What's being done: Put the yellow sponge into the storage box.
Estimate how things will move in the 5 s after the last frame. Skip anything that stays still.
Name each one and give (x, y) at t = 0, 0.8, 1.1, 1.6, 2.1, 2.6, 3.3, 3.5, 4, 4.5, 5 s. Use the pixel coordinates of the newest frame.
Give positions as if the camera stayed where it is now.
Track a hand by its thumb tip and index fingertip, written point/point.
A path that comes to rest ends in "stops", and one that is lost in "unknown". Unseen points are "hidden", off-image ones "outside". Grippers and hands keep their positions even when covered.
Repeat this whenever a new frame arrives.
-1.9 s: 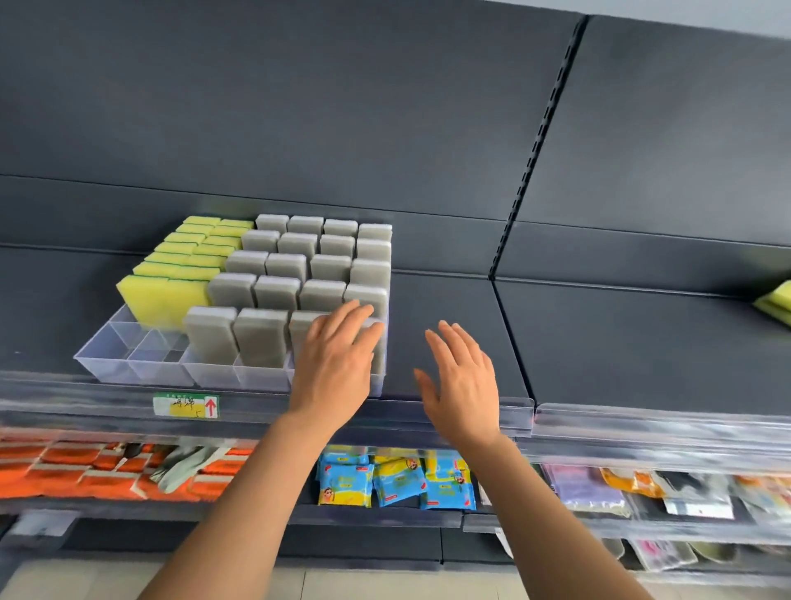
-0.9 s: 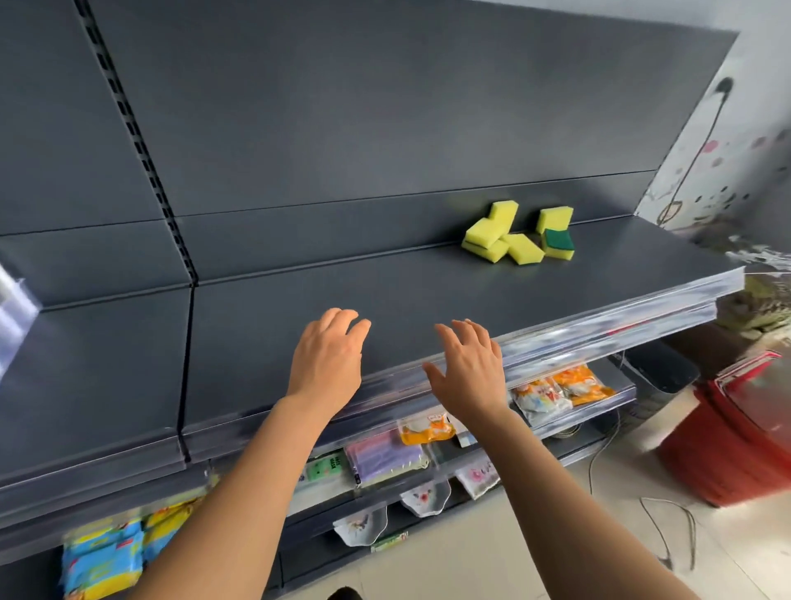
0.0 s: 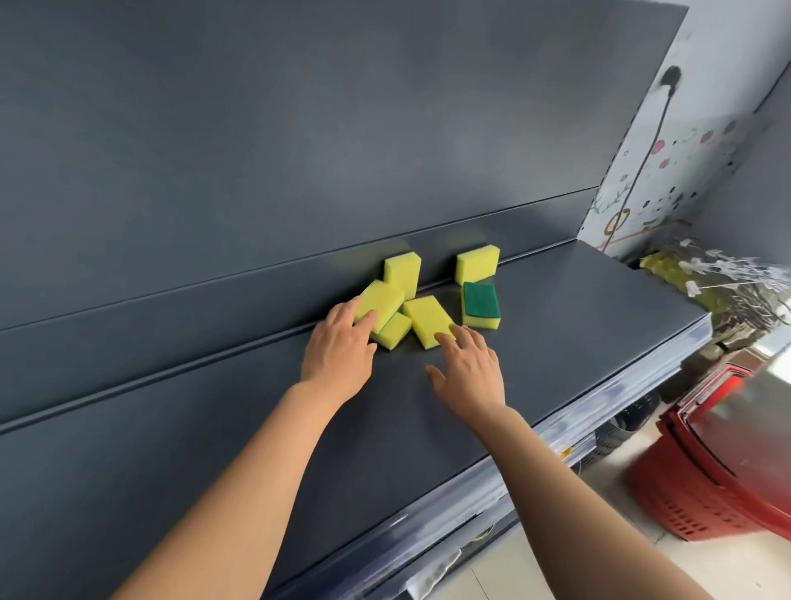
yellow sponge with green backing: (379, 303) (391, 332) (399, 337) (373, 361) (236, 503) outside hidden hidden hidden hidden hidden
yellow sponge with green backing: (429, 320) (437, 343) (443, 347) (453, 320) (290, 414) outside hidden hidden hidden hidden hidden
left hand: (374, 338)/(372, 305) (401, 331)/(378, 292) (411, 331)/(399, 305) (369, 335)/(364, 316) (204, 490)/(193, 469) outside unknown
right hand: (427, 362)/(438, 328) (430, 342)/(445, 307) (434, 343)/(446, 316) (453, 296)/(452, 283) (285, 384)/(279, 371) outside unknown

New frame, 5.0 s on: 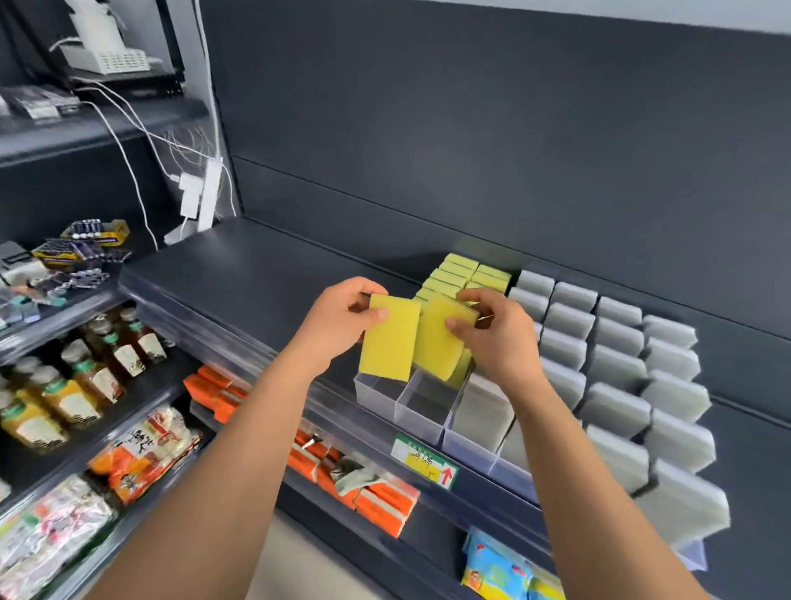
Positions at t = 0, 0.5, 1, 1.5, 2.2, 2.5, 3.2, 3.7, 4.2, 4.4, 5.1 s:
yellow sponge with green backing: (389, 336) (410, 328) (410, 335) (409, 344) stops
yellow sponge with green backing: (442, 335) (451, 344) (447, 348) (440, 363) (435, 367) (444, 364) stops
left hand: (382, 310)/(388, 297) (408, 306)/(414, 296) (406, 319)/(408, 310) (405, 334)/(405, 319) (404, 341)/(408, 332) (429, 350)/(442, 330) (733, 572)/outside outside outside outside outside
right hand: (449, 316)/(457, 290) (455, 335)/(460, 308) (465, 341)/(463, 315) (456, 355)/(452, 336) (441, 359)/(447, 346) (484, 380)/(499, 353) outside outside outside outside outside

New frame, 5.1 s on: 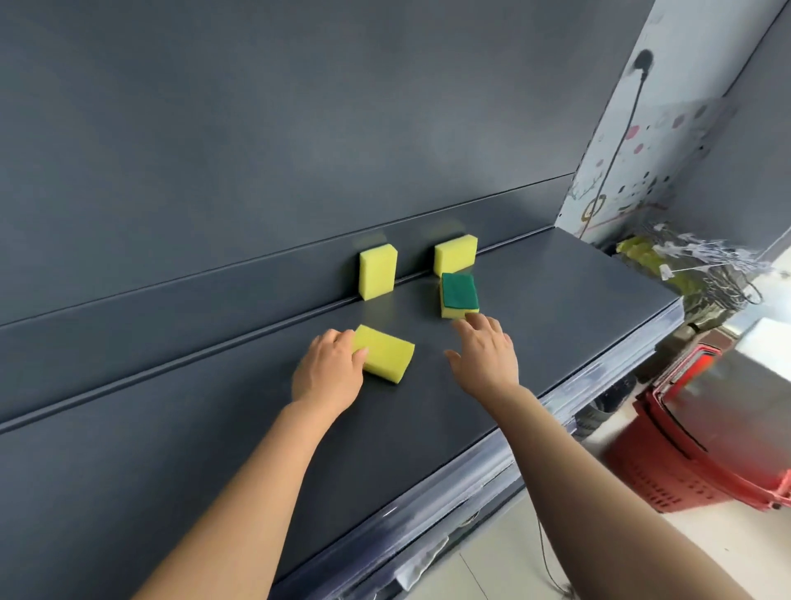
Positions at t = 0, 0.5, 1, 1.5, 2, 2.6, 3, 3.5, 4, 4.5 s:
yellow sponge with green backing: (383, 353) (386, 344) (373, 358) (244, 483) outside hidden hidden hidden hidden hidden
yellow sponge with green backing: (459, 294) (450, 291) (403, 321) (278, 434) outside hidden hidden hidden hidden hidden
left hand: (363, 344)/(350, 333) (377, 332)/(353, 324) (366, 347)/(363, 326) (234, 456)/(222, 437) outside unknown
right hand: (448, 347)/(455, 320) (466, 307)/(453, 292) (420, 312)/(410, 312) (289, 393)/(271, 395) (97, 563)/(77, 544) unknown

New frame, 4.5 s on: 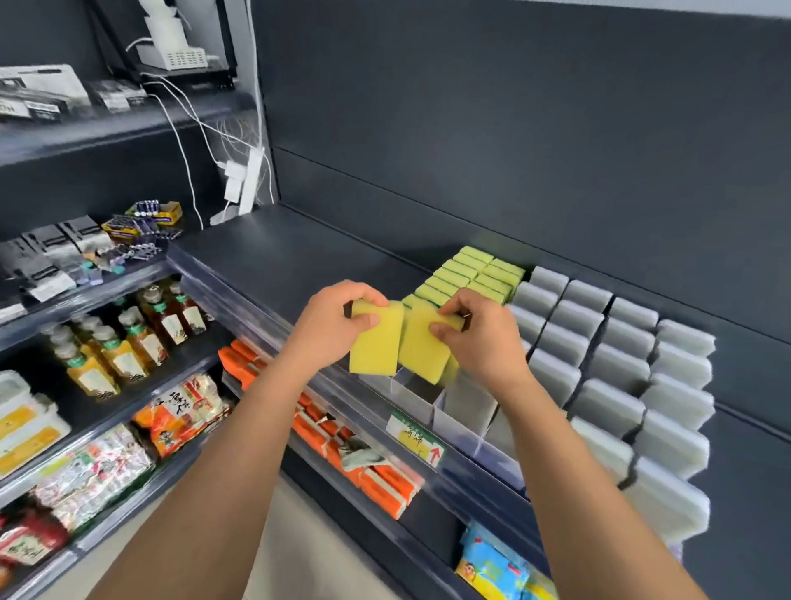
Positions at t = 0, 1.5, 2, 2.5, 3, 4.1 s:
yellow sponge with green backing: (376, 338) (400, 349) (386, 337) stops
yellow sponge with green backing: (428, 343) (425, 366) (423, 361) stops
left hand: (378, 315)/(389, 303) (390, 348)/(399, 333) (459, 387)/(484, 349) outside outside unknown
right hand: (433, 322)/(441, 315) (430, 371)/(440, 353) (527, 442)/(562, 395) outside outside unknown

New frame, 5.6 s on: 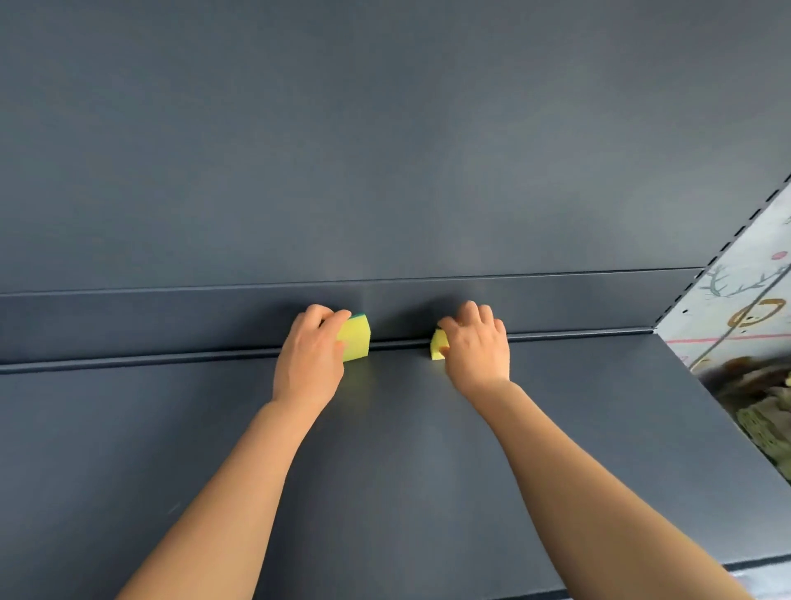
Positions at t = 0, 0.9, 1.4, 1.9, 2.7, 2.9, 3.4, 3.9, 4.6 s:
yellow sponge with green backing: (352, 338) (167, 536) outside hidden hidden hidden hidden hidden hidden
yellow sponge with green backing: (445, 343) (257, 465) outside outside hidden hidden hidden hidden outside
left hand: (335, 343)/(342, 313) (122, 525)/(113, 504) outside unknown
right hand: (453, 347)/(445, 324) (255, 429)/(250, 413) outside outside unknown

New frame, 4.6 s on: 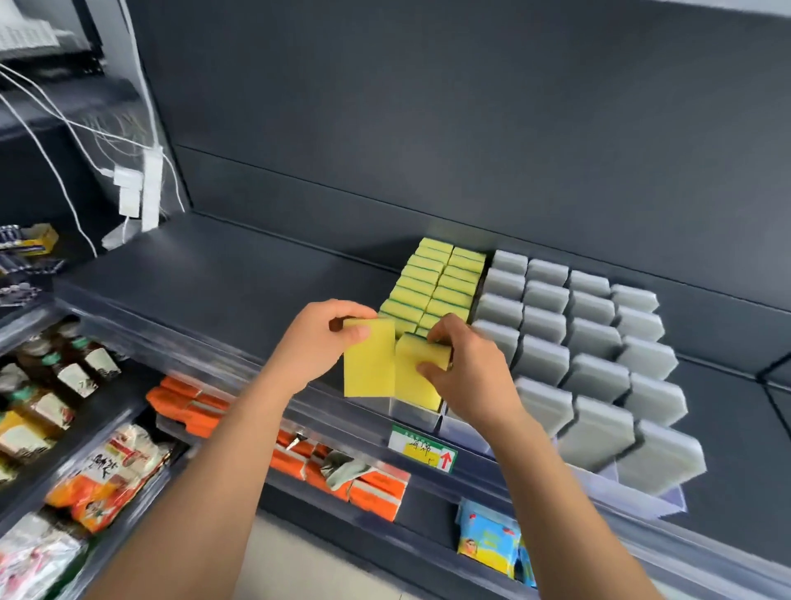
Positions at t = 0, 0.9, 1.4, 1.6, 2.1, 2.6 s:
yellow sponge with green backing: (370, 358) (359, 373) (366, 386) (359, 382) stops
yellow sponge with green backing: (420, 371) (409, 394) (406, 397) (406, 397) hidden hidden
left hand: (368, 327)/(382, 312) (371, 352)/(387, 345) (369, 373)/(386, 358) (364, 380)/(387, 355) (448, 379)/(477, 349) (453, 395)/(492, 369)
right hand: (419, 360)/(428, 334) (415, 406)/(423, 384) (439, 400)/(424, 384) (438, 401)/(423, 379) (526, 413)/(529, 384) (531, 428)/(532, 389)

